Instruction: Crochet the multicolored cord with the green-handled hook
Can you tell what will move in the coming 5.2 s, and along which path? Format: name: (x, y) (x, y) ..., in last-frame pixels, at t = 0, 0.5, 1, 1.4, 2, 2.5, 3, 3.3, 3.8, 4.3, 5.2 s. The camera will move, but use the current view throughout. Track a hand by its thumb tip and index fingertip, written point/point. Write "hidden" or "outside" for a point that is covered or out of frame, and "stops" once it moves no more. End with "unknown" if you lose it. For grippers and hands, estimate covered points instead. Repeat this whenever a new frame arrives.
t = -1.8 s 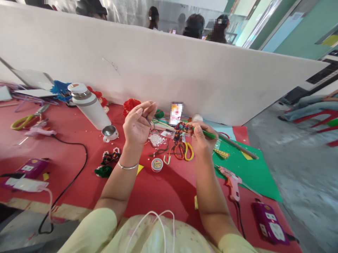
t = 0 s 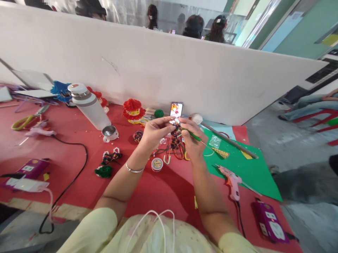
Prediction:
green-handled crochet hook: (195, 137) (195, 135) (193, 135) (189, 140) (197, 132) (196, 138) (196, 141) (195, 142) (198, 135) (194, 135) (195, 138)
multicolored crocheted cord: (175, 139) (173, 138) (174, 139) (172, 137) (171, 139) (167, 140) (163, 141) (163, 142) (167, 141) (176, 141) (169, 139)
left hand: (177, 128)/(176, 119) (176, 127)/(174, 117) (175, 128)/(174, 118) (176, 125)/(174, 116) (175, 127)/(174, 120) (173, 128)/(173, 122) (170, 129)/(171, 124) (170, 131)/(171, 125) (172, 131)/(173, 125) (177, 130)/(176, 121) (172, 130)/(173, 123)
right hand: (182, 130)/(181, 126) (183, 129)/(181, 126) (180, 131)/(177, 128) (177, 134)/(176, 129) (189, 128)/(185, 126) (180, 135)/(181, 130) (180, 139)/(180, 134) (180, 140)/(179, 136) (186, 133)/(183, 131) (184, 131)/(182, 128) (181, 137)/(182, 131)

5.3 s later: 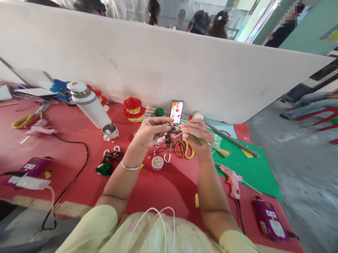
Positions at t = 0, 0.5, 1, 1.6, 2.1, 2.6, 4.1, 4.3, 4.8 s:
green-handled crochet hook: (196, 137) (192, 129) (190, 133) (195, 134) (202, 135) (193, 133) (204, 126) (200, 127) (197, 130)
multicolored crocheted cord: (170, 137) (172, 135) (173, 136) (168, 139) (164, 145) (174, 136) (182, 129) (180, 130) (175, 134)
left hand: (172, 128)/(173, 121) (175, 122)/(173, 116) (178, 122)/(174, 116) (172, 125)/(172, 121) (172, 138)/(175, 134) (179, 128)/(178, 122) (177, 130)/(173, 131) (178, 123)/(178, 115) (176, 125)/(174, 115)
right hand: (180, 136)/(181, 131) (186, 125)/(181, 123) (183, 128)/(180, 124) (182, 134)/(182, 128) (192, 137)/(187, 136) (182, 128)/(181, 124) (200, 119)/(196, 118) (194, 121)/(191, 120) (188, 123)/(185, 121)

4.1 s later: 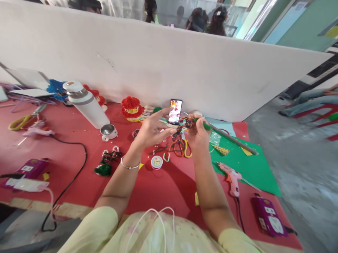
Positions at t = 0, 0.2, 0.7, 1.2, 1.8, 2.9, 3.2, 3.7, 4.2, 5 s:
green-handled crochet hook: (203, 124) (199, 126) (196, 129) (195, 128) (192, 129) (184, 135) (188, 137) (198, 131) (195, 128) (193, 130)
multicolored crocheted cord: (181, 128) (179, 129) (174, 133) (176, 133) (176, 132) (167, 135) (172, 137) (171, 144) (174, 131) (174, 132)
left hand: (176, 129)/(171, 130) (177, 122)/(176, 114) (175, 124)/(173, 114) (175, 127)/(174, 115) (176, 128)/(176, 116) (169, 124)/(169, 120) (171, 126)/(170, 124) (174, 134)/(172, 131) (172, 126)/(173, 122) (173, 124)/(170, 108)
right hand: (199, 118)/(194, 117) (193, 120)/(190, 119) (187, 122)/(184, 120) (190, 123)/(183, 122) (188, 123)/(181, 122) (174, 132)/(171, 129) (175, 135)/(173, 130) (189, 129)/(182, 133) (188, 124)/(181, 122) (181, 125)/(178, 123)

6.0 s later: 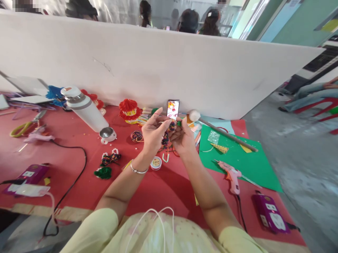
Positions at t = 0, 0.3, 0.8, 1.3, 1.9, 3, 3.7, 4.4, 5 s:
green-handled crochet hook: (183, 124) (186, 126) (186, 126) (184, 133) (188, 129) (192, 131) (184, 134) (190, 129) (188, 136)
multicolored crocheted cord: (170, 133) (169, 132) (167, 131) (169, 131) (165, 134) (166, 144) (168, 133) (159, 140) (159, 140)
left hand: (170, 120)/(163, 108) (170, 121)/(161, 107) (167, 120)/(161, 108) (169, 122)/(165, 113) (166, 122)/(163, 112) (169, 135)/(175, 127) (169, 121)/(164, 109) (164, 126)/(166, 117) (163, 126)/(165, 116)
right hand: (183, 116)/(176, 118) (184, 118)/(179, 120) (185, 118)/(178, 119) (175, 126)/(173, 122) (180, 124)/(177, 123) (188, 129)/(180, 133) (176, 126)/(173, 123) (181, 129)/(178, 125) (173, 136)/(172, 130)

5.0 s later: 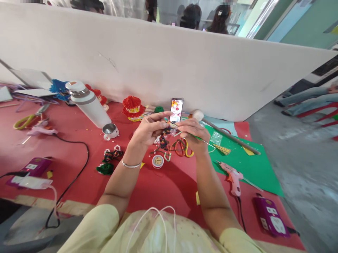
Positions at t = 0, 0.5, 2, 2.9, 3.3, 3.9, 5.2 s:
green-handled crochet hook: (194, 136) (195, 132) (195, 127) (199, 129) (191, 134) (187, 140) (193, 130)
multicolored crocheted cord: (164, 139) (166, 139) (175, 133) (169, 136) (168, 135) (174, 135) (171, 137)
left hand: (169, 125)/(171, 114) (173, 128)/(174, 120) (178, 126)/(170, 100) (173, 128)/(173, 113) (172, 124)/(167, 109) (174, 122)/(173, 110) (177, 126)/(174, 110)
right hand: (179, 135)/(178, 129) (185, 132)/(179, 129) (190, 121)/(183, 120) (190, 127)/(184, 128) (179, 131)/(176, 130) (174, 132)/(173, 127) (181, 126)/(177, 124)

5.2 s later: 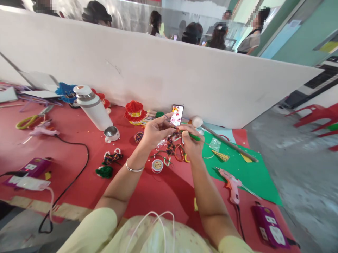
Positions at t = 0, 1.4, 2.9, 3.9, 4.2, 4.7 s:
green-handled crochet hook: (193, 136) (197, 140) (191, 145) (193, 136) (199, 136) (200, 131)
multicolored crocheted cord: (172, 141) (170, 139) (177, 140) (175, 143) (173, 138) (179, 138)
left hand: (178, 131)/(175, 116) (174, 128)/(174, 116) (178, 128)/(177, 120) (179, 132)/(179, 127) (178, 130)/(177, 124) (180, 135)/(175, 130)
right hand: (182, 131)/(178, 129) (184, 138)/(182, 133) (180, 135)/(180, 130) (186, 135)/(182, 131) (190, 133)/(185, 130) (203, 128)/(193, 126)

